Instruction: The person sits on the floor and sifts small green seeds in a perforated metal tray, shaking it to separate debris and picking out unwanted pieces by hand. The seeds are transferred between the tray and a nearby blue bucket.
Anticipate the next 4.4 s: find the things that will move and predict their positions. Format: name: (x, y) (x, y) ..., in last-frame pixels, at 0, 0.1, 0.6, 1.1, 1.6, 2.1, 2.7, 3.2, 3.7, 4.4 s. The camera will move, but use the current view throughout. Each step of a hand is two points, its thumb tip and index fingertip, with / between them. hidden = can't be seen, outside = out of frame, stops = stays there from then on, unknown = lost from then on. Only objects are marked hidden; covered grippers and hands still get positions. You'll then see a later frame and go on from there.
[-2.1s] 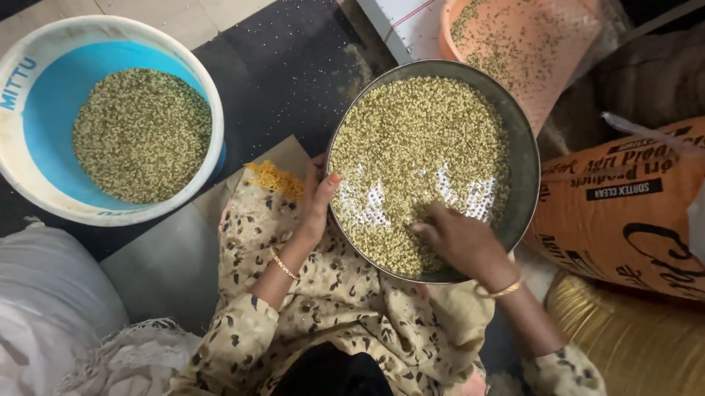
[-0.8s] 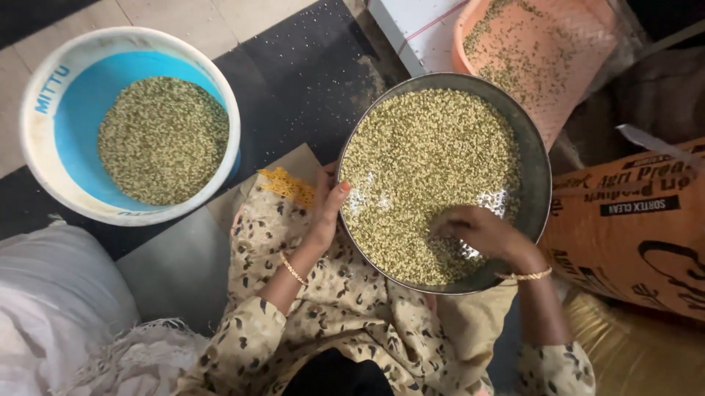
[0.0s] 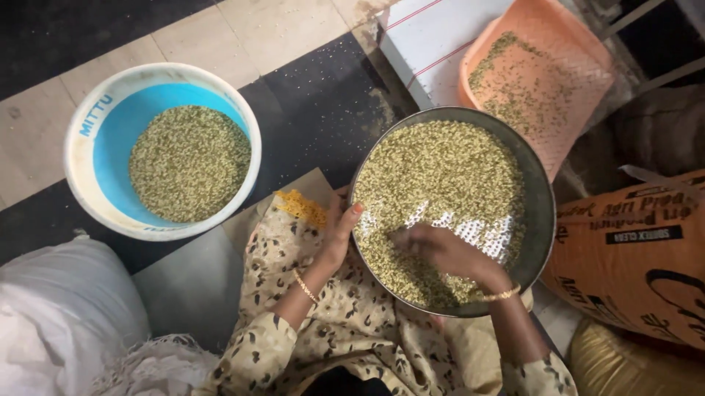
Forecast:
left hand: (358, 203)/(341, 186) (356, 208)/(355, 188) (359, 208)/(356, 188) (356, 210)/(355, 191) (359, 209)/(349, 185) (358, 207)/(332, 189) (357, 207)/(352, 182) stops
right hand: (411, 250)/(396, 244) (391, 274)/(374, 270) (451, 265)/(465, 267) (377, 274)/(369, 253) (480, 255)/(463, 238) (467, 294)/(438, 283) (397, 288)/(381, 282) (402, 229)/(381, 194) (375, 207)/(370, 170) (525, 234)/(546, 221)

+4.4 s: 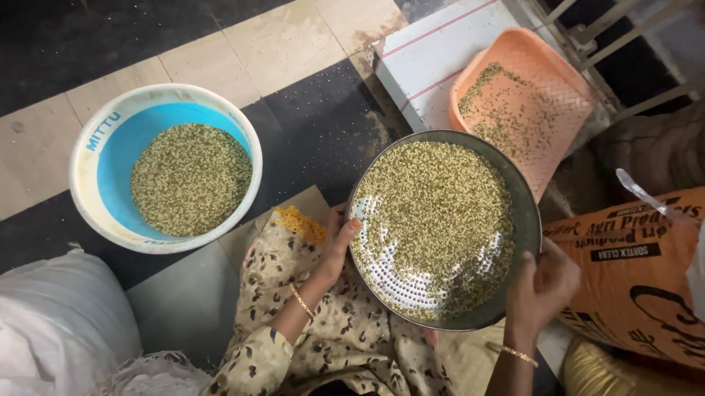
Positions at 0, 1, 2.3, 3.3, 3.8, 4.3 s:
round perforated metal sieve with green seeds: (444, 230) (421, 223) (395, 196) (468, 246) (450, 235) (403, 212)
left hand: (355, 223)/(354, 205) (334, 221)/(340, 211) (298, 206)/(310, 205) (398, 256)/(369, 214) (363, 233)/(360, 215) (305, 222)/(310, 216)
right hand: (522, 256)/(542, 243) (484, 285)/(516, 269) (481, 237)/(500, 213) (537, 293)/(558, 273) (514, 286)/(532, 268) (488, 256)/(504, 234)

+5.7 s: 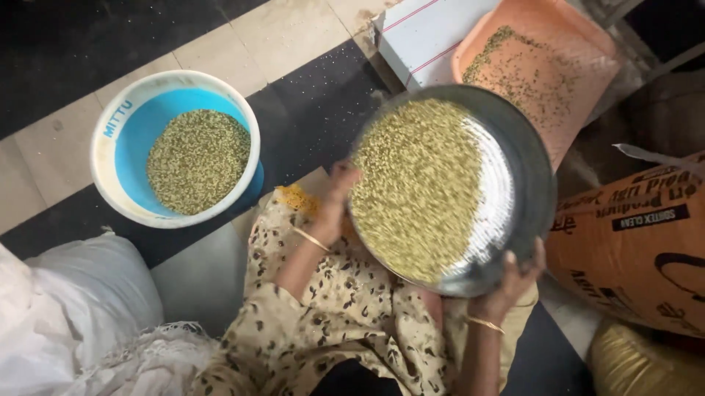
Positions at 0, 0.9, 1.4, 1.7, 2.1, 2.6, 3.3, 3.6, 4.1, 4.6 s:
round perforated metal sieve with green seeds: (451, 190) (453, 201) (466, 206) (411, 167) (441, 196) (446, 201) (453, 172) (452, 192) (456, 201) (446, 203)
left hand: (359, 175)/(353, 166) (366, 191)/(360, 179) (388, 201)/(374, 178) (313, 167)/(325, 162) (351, 179)/(351, 175) (356, 177)/(358, 175) (404, 226)/(398, 216) (416, 244)/(409, 221) (380, 250)/(378, 232) (338, 217)/(338, 211)
right hand: (505, 254)/(536, 240) (512, 256)/(546, 246) (523, 263)/(553, 254) (485, 218)/(510, 203) (505, 252)/(533, 240) (506, 258)/(537, 249) (515, 235)/(543, 224) (503, 259)/(541, 247) (527, 254)/(549, 242) (437, 223)/(432, 210)

